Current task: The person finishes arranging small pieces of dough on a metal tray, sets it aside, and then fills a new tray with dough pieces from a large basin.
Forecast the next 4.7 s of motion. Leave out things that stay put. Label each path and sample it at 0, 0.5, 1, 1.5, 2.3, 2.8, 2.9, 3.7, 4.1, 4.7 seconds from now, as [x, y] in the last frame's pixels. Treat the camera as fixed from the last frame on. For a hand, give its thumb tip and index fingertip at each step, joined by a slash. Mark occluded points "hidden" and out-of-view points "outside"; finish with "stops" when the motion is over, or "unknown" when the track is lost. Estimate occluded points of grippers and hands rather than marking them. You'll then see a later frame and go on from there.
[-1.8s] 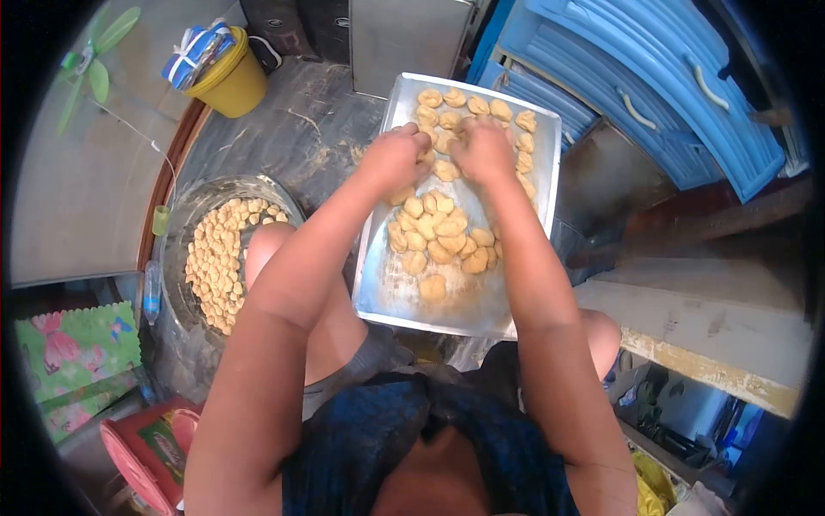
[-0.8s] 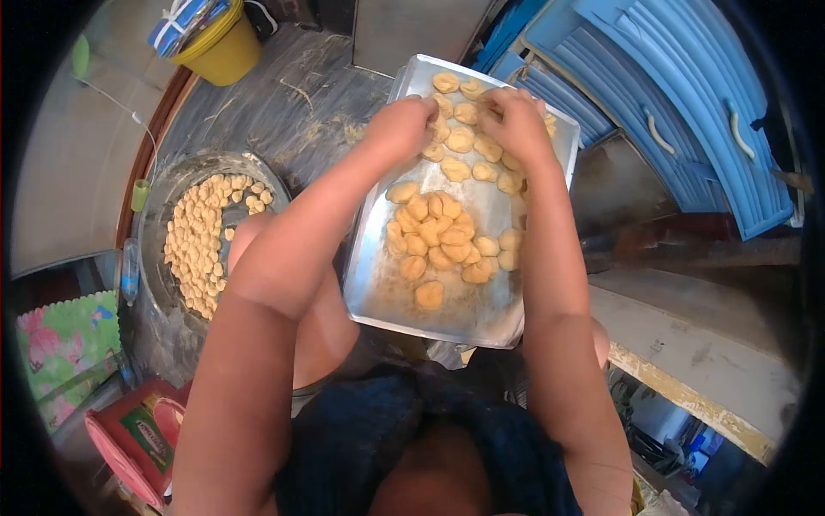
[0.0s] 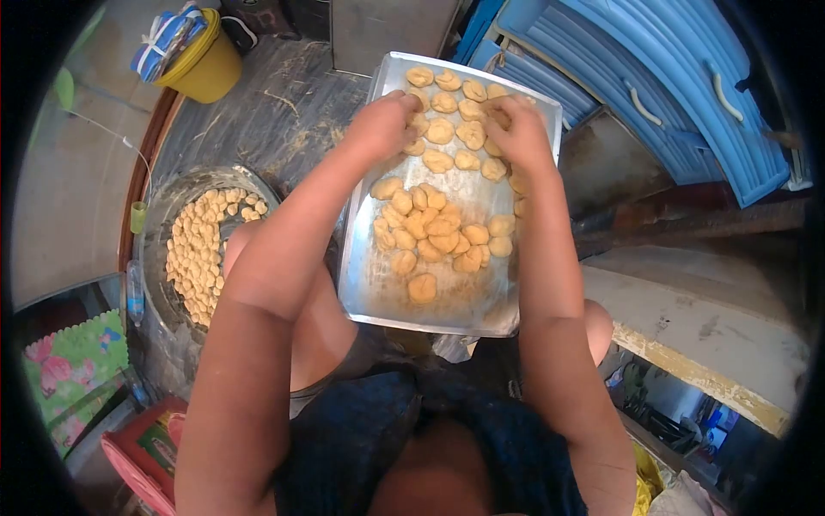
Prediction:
oval dough piece: [387, 188] [387, 188] [387, 188] [387, 188] [387, 188] [394, 180] [398, 165] hidden hidden [401, 168]
small round dough piece: [521, 206] [521, 206] [521, 206] [521, 206] [521, 206] [521, 206] [521, 206] [524, 204] [522, 191] [518, 173]
small round dough piece: [500, 224] [500, 224] [500, 224] [500, 224] [500, 224] [500, 224] [500, 224] [500, 224] [498, 226] [510, 193]
left hand: [413, 132]/[416, 109] [422, 137]/[425, 117] [431, 140]/[433, 124] [434, 147]/[439, 132] [402, 159]/[405, 145] [384, 188]/[400, 168] [388, 177]/[400, 159] [440, 185]/[443, 168] [461, 191]/[467, 175] [470, 203]/[489, 193]
right hand: [486, 126]/[485, 108] [506, 126]/[511, 112] [517, 137]/[525, 124] [490, 148]/[486, 132] [434, 198]/[438, 177] [437, 186]/[436, 170] [423, 199]/[421, 182] [515, 209]/[529, 197] [495, 218]/[512, 203] [512, 188]/[524, 184]

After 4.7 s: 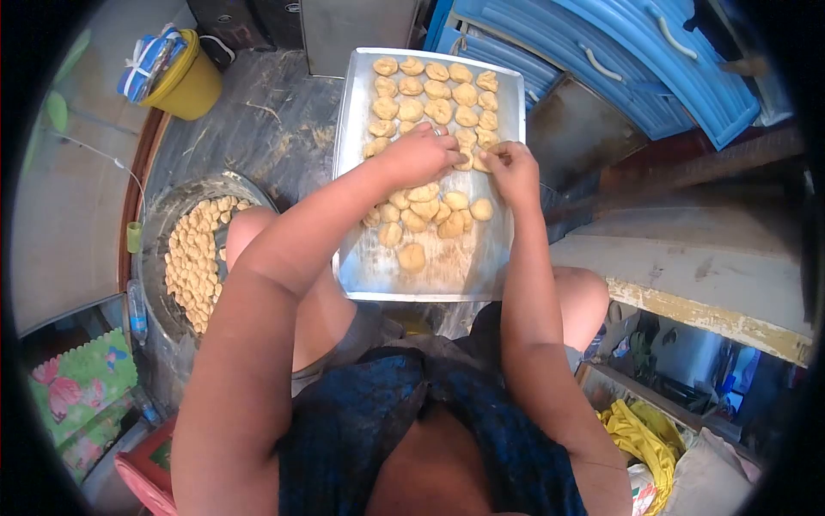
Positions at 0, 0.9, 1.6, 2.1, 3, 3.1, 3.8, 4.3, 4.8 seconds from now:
left hand: [446, 172]/[462, 161] [411, 225]/[411, 190] [374, 187]/[373, 166] [401, 187]/[403, 164] [443, 192]/[449, 184] [454, 194]/[459, 187] [375, 224]/[377, 208] [371, 228]/[375, 213] [371, 199]/[375, 185]
right hand: [484, 155]/[495, 151] [423, 223]/[437, 191] [411, 184]/[420, 169] [438, 181]/[446, 165] [478, 198]/[482, 182] [487, 218]/[488, 198] [466, 212]/[475, 189] [408, 206]/[409, 194] [410, 195]/[406, 177]

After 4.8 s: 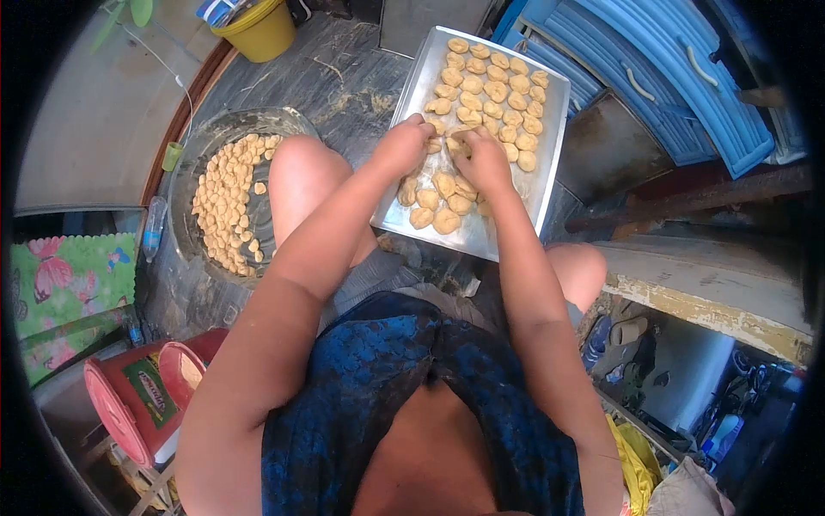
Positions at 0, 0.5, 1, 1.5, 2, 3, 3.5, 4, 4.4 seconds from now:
left hand: [424, 147]/[431, 136] [448, 157]/[453, 144] [445, 147]/[442, 132] [426, 146]/[430, 134] [466, 161]/[476, 145] [503, 179]/[508, 172] [431, 192]/[435, 177] [418, 198]/[419, 183] [416, 163]/[419, 150]
right hand: [460, 150]/[459, 135] [471, 124]/[462, 115] [480, 176]/[482, 163] [483, 169]/[483, 159] [485, 192]/[486, 185] [528, 182]/[531, 178] [492, 219]/[497, 200] [462, 180]/[479, 168] [444, 185]/[445, 169]

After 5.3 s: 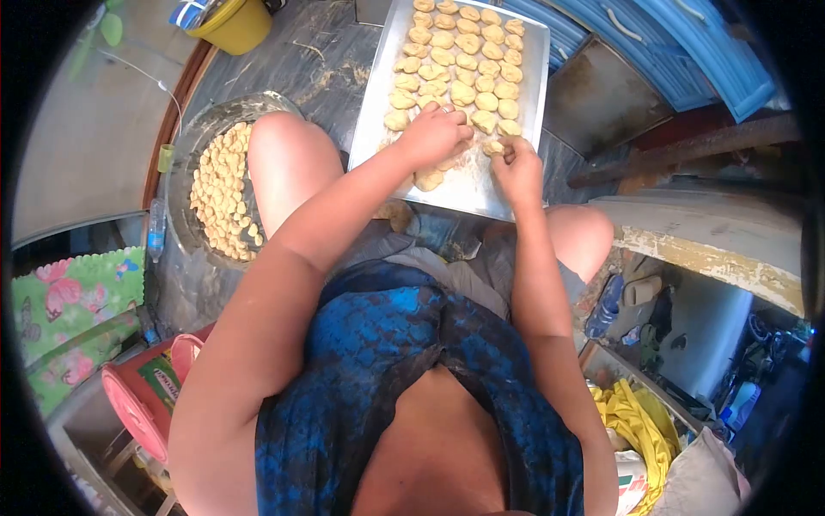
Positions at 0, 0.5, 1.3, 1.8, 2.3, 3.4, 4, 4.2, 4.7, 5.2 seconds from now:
large round dough piece: [428, 178] [428, 178] [406, 166] [451, 157] stops
left hand: [460, 151]/[467, 140] [467, 135]/[477, 128] [385, 161]/[386, 142] [409, 156]/[413, 149] [414, 157]/[423, 149] [412, 139]/[413, 124] [410, 136]/[410, 122] [405, 135]/[406, 121] [457, 147]/[465, 135] [497, 89]/[507, 87]
right hand: [493, 156]/[500, 146] [442, 173]/[446, 156] [408, 181]/[412, 153] [452, 164]/[460, 155] [472, 163]/[479, 152] [508, 34]/[532, 31] [508, 71]/[532, 68] [516, 99]/[534, 99] [501, 159]/[514, 151] [500, 160]/[510, 148]

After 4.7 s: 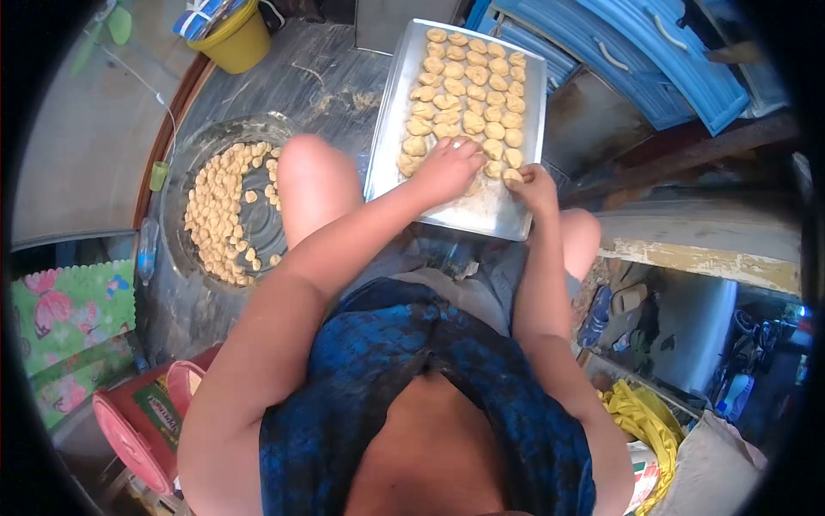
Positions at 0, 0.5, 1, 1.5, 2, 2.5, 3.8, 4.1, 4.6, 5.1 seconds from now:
handful of dough pieces: hidden hidden hidden hidden hidden hidden [266, 195] [305, 208] [260, 222] [212, 213]
oval dough piece: hidden hidden hidden hidden hidden hidden hidden hidden [238, 201] [201, 192]
left hand: [472, 173]/[479, 161] [503, 119]/[511, 117] [491, 174]/[494, 165] [459, 141]/[455, 109] [467, 72]/[452, 44] [458, 66]/[441, 36] [276, 203]/[260, 192] [319, 220]/[316, 205] [254, 218]/[247, 207] [192, 212]/[209, 191]
right hand: [506, 183]/[516, 176] [506, 184]/[514, 173] [512, 176]/[518, 160] [473, 130]/[486, 104] [465, 71]/[476, 50] [450, 50]/[458, 31] [302, 225]/[302, 214] [296, 206]/[297, 195] [239, 216]/[245, 213] [220, 217]/[206, 206]

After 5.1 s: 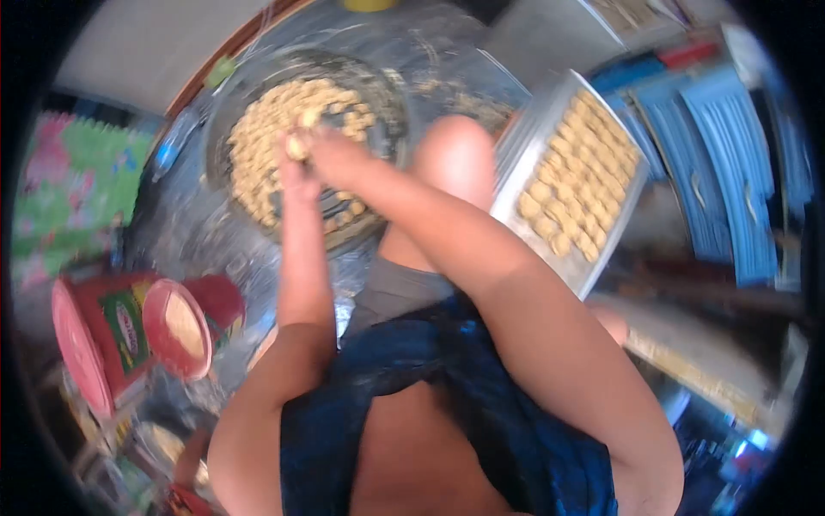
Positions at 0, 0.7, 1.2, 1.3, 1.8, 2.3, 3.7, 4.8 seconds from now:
handful of dough pieces: [298, 146] [475, 225] [519, 257] [518, 257] [514, 259] [515, 259] [509, 233] [528, 275]
oval dough piece: [309, 120] [558, 241] [583, 262] [590, 266] [591, 276] hidden [591, 273] [591, 273]
left hand: [276, 134]/[304, 119] [479, 209]/[489, 197] [530, 245]/[532, 241] [529, 245]/[532, 243] [524, 246]/[527, 246] [527, 245]/[527, 244] [518, 227]/[519, 214] [543, 258]/[548, 257]
right hand: [311, 157]/[298, 135] [540, 238]/[536, 216] [574, 263]/[581, 255] [582, 267]/[590, 260] [584, 277]/[591, 264] [566, 264]/[578, 249] [529, 247]/[533, 230] [553, 269]/[555, 259]

